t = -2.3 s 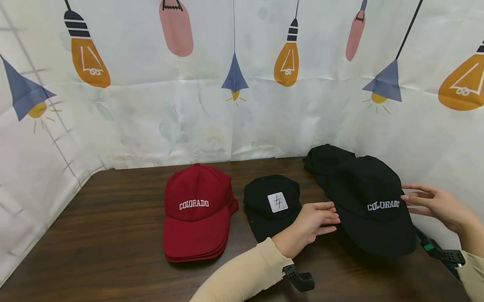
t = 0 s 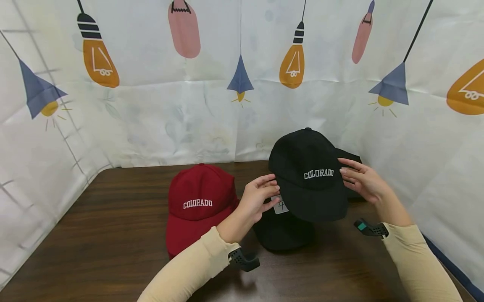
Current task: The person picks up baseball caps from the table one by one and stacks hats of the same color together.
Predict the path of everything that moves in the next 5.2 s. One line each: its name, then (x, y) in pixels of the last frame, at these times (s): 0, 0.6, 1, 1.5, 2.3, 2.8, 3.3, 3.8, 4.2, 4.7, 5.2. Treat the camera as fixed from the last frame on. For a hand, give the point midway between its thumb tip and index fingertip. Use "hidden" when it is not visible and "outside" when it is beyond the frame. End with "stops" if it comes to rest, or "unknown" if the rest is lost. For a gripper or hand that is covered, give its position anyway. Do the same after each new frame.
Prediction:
black COLORADO cap: (309, 174) (293, 176) (285, 178) (281, 182) (276, 183) (274, 185) (275, 188) (275, 195) stops
left hand: (271, 182) (255, 184) (249, 187) (246, 192) (241, 196) (240, 197) (242, 200) (242, 206) (242, 210) stops
right hand: (337, 166) (318, 169) (310, 172) (304, 177) (298, 181) (295, 182) (296, 185) (296, 191) (297, 193) stops

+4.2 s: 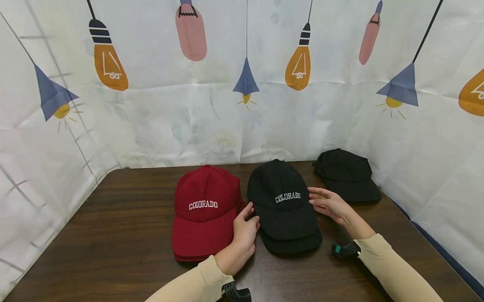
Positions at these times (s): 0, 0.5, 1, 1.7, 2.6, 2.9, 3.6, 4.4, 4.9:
left hand: (248, 212) (248, 213) (248, 213) (248, 214) (246, 198) (257, 187) (308, 175) (321, 175) (319, 182)
right hand: (303, 195) (303, 197) (305, 197) (305, 200) (322, 196) (328, 189) (347, 175) (370, 178) (375, 187)

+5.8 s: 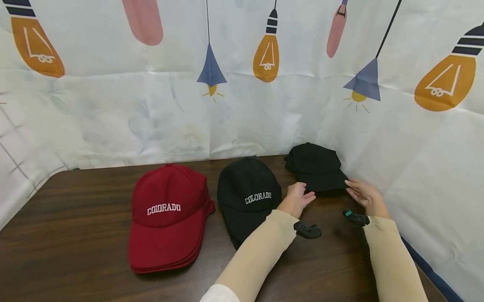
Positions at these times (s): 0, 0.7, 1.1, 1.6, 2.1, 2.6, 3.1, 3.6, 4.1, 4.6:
plain black cap: (317, 168) (318, 161) (318, 159) (315, 159) (311, 157) (309, 155) (302, 155) (290, 153) (275, 153) (264, 152)
left hand: (298, 186) (296, 179) (293, 176) (292, 176) (289, 174) (285, 173) (279, 172) (267, 172) (253, 172) (241, 171)
right hand: (341, 180) (346, 177) (346, 174) (346, 172) (344, 170) (341, 169) (335, 167) (323, 165) (309, 164) (298, 163)

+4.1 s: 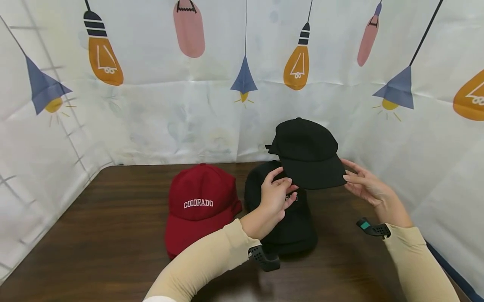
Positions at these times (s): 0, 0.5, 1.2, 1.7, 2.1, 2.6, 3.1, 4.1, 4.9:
plain black cap: (308, 154) (297, 152) (281, 156) (275, 162) (273, 167) (275, 173) (276, 181) (277, 187) hidden
left hand: (281, 174) (270, 172) (253, 176) (245, 181) (244, 186) (245, 193) (247, 203) (245, 207) unknown
right hand: (337, 169) (326, 167) (307, 171) (299, 173) (299, 175) (302, 180) (302, 190) (300, 193) unknown

